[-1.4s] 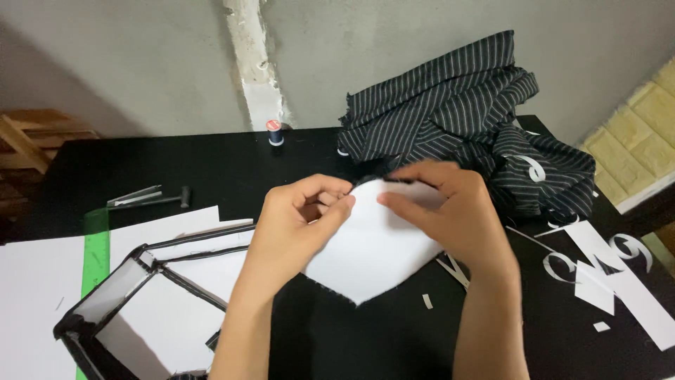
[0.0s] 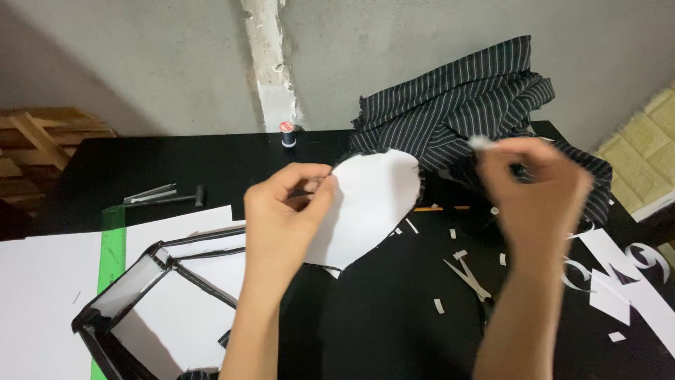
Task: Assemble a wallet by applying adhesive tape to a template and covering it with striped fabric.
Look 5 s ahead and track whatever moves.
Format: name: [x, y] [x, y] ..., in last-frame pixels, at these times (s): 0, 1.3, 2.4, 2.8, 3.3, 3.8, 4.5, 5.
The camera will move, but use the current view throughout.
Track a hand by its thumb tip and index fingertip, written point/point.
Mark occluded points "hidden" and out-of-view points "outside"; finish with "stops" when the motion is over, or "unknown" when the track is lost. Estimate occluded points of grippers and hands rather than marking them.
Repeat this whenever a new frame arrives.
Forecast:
white template covered with striped fabric: [361, 209] [384, 342] [381, 358] [384, 358] [385, 363] [389, 364] [393, 371] [395, 368]
left hand: [330, 183]/[334, 178] [373, 307]/[383, 267] [357, 306]/[352, 297] [347, 309]/[344, 298] [366, 342]/[354, 316] [374, 374]/[358, 322] [372, 379]/[369, 330] outside/[370, 332]
right hand: [486, 148]/[487, 144] [404, 284]/[403, 252] [358, 303]/[356, 286] [352, 296]/[351, 293] [348, 295]/[347, 283] [348, 285]/[351, 291] [361, 295]/[340, 284] [363, 298]/[354, 283]

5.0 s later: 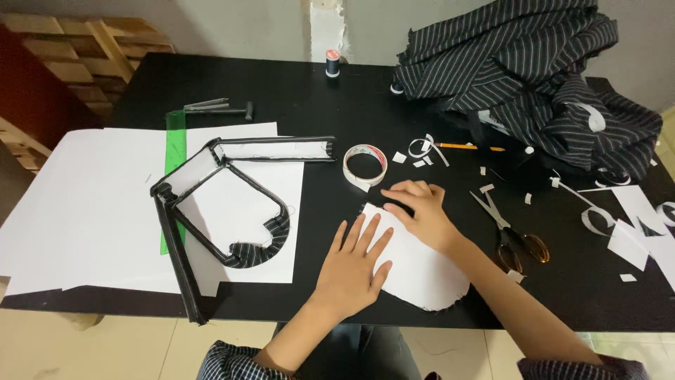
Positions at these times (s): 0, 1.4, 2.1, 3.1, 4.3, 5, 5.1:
white template covered with striped fabric: [409, 262] [405, 265] [404, 265] [391, 263] [389, 263] [377, 255] [376, 254]
left hand: [390, 264]/[392, 229] [387, 264]/[388, 232] [387, 265]/[388, 232] [398, 258]/[387, 229] [397, 264]/[384, 232] [376, 255]/[383, 227] [381, 256]/[386, 225]
right hand: [388, 206]/[381, 194] [372, 210]/[371, 206] [374, 207]/[359, 208] [376, 211]/[377, 211] [382, 223]/[373, 217] [399, 216]/[396, 210] [388, 213]/[388, 207]

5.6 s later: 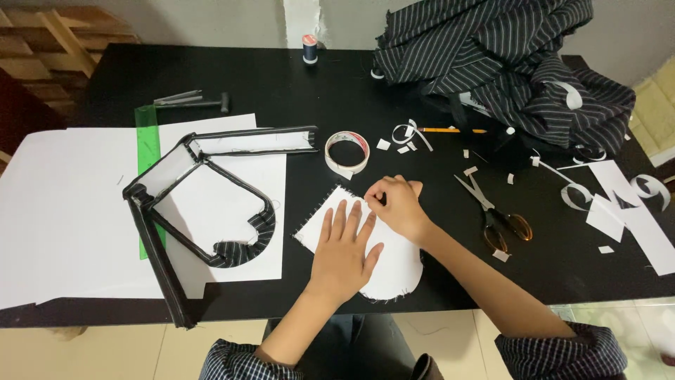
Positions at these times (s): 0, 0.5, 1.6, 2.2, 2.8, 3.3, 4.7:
white template covered with striped fabric: [365, 245] [363, 246] [362, 245] [364, 247] [359, 241] [353, 230] [352, 230]
left hand: [383, 244]/[373, 216] [380, 246]/[372, 219] [380, 248]/[372, 218] [381, 249]/[370, 219] [375, 242]/[367, 216] [366, 233]/[370, 211] [367, 235]/[369, 214]
right hand: [368, 199]/[369, 199] [367, 201]/[369, 202] [363, 201]/[367, 202] [366, 213]/[356, 209] [389, 175]/[383, 183] [365, 195]/[364, 193] [383, 201]/[360, 185]

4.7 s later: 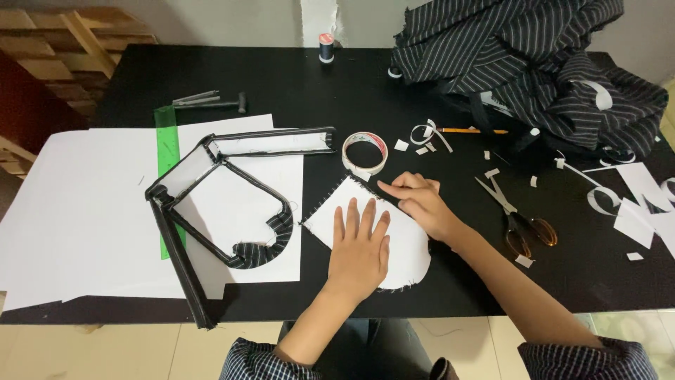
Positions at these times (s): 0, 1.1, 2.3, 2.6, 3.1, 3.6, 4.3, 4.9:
left hand: [386, 239]/[388, 217] [395, 241]/[393, 218] [391, 245]/[394, 222] [392, 246]/[394, 223] [392, 244]/[394, 222] [392, 245]/[398, 225] [390, 247]/[396, 226] [406, 251]/[398, 227]
right hand: [402, 203]/[378, 187] [387, 202]/[388, 201] [396, 202]/[402, 222] [401, 201]/[385, 210] [427, 173]/[398, 184] [396, 205]/[397, 203] [397, 221]/[398, 225] [410, 204]/[407, 202]

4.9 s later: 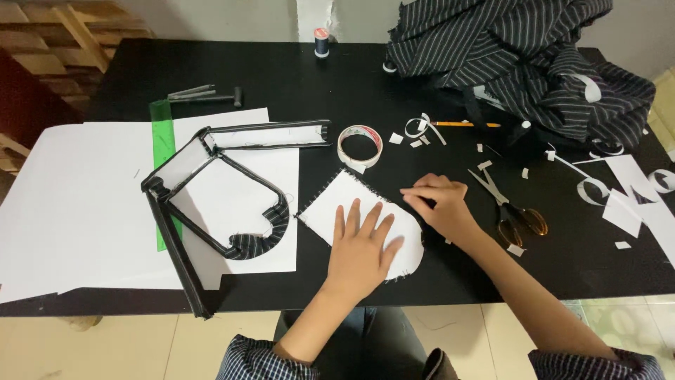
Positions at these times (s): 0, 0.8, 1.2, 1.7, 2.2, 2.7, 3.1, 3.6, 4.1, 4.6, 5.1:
left hand: [400, 241]/[392, 218] [404, 246]/[391, 219] [404, 252]/[389, 222] [403, 251]/[392, 219] [402, 253]/[392, 221] [401, 253]/[392, 221] [402, 253]/[393, 220] [401, 254]/[399, 225] [400, 255]/[400, 230] stops
right hand: [405, 196]/[402, 194] [398, 205]/[403, 205] [402, 202]/[407, 190] [395, 204]/[402, 195] [396, 200]/[404, 192] [388, 214]/[398, 195] [403, 208]/[398, 207] [422, 201]/[414, 204] [414, 224]/[399, 220] [415, 215]/[413, 207] [410, 211]/[414, 203]

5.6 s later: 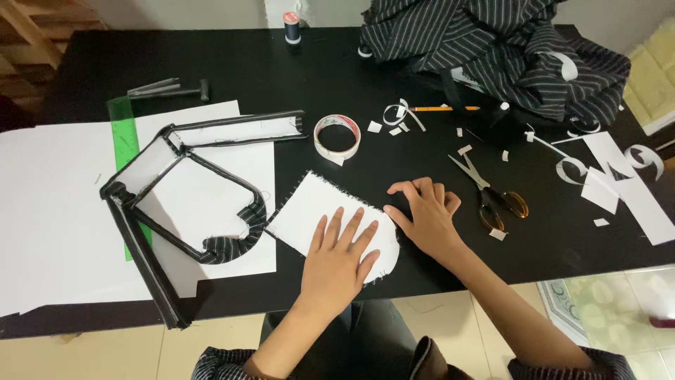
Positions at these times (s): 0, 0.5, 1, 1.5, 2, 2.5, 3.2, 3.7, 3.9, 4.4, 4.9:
white template covered with striped fabric: [337, 227] [336, 229] [335, 227] [337, 228] [337, 228] [337, 232] [333, 205] [357, 232] [379, 252] [375, 237] [372, 240]
left hand: [379, 251]/[376, 222] [378, 253]/[376, 225] [378, 253]/[375, 225] [379, 252]/[377, 222] [379, 255]/[377, 223] [381, 321]/[360, 242] [303, 190]/[300, 216] [331, 212]/[319, 242] [354, 230]/[307, 264] [358, 227]/[306, 259] [349, 220]/[325, 250]
right hand: [388, 209]/[392, 195] [398, 214]/[403, 193] [383, 247]/[377, 227] [393, 230]/[386, 213] [410, 239]/[394, 217] [460, 234]/[443, 207] [386, 267]/[384, 239] [467, 173]/[463, 148] [421, 171]/[426, 157] [430, 162]/[421, 170] [418, 158]/[419, 170]

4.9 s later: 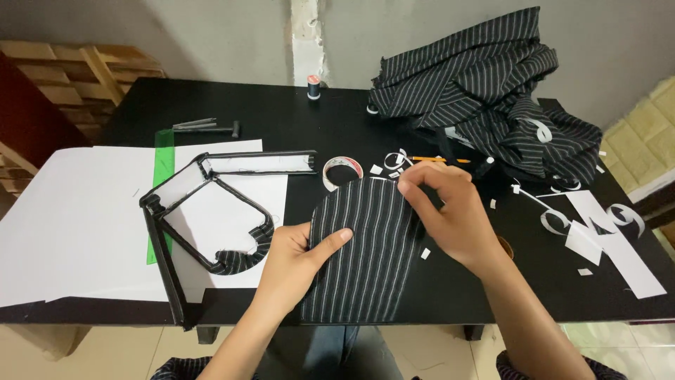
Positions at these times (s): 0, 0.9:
white template covered with striped fabric: [364, 250] [352, 230]
left hand: [347, 235]/[325, 258] [301, 206]/[315, 210]
right hand: [403, 185]/[404, 195] [388, 218]/[394, 217]

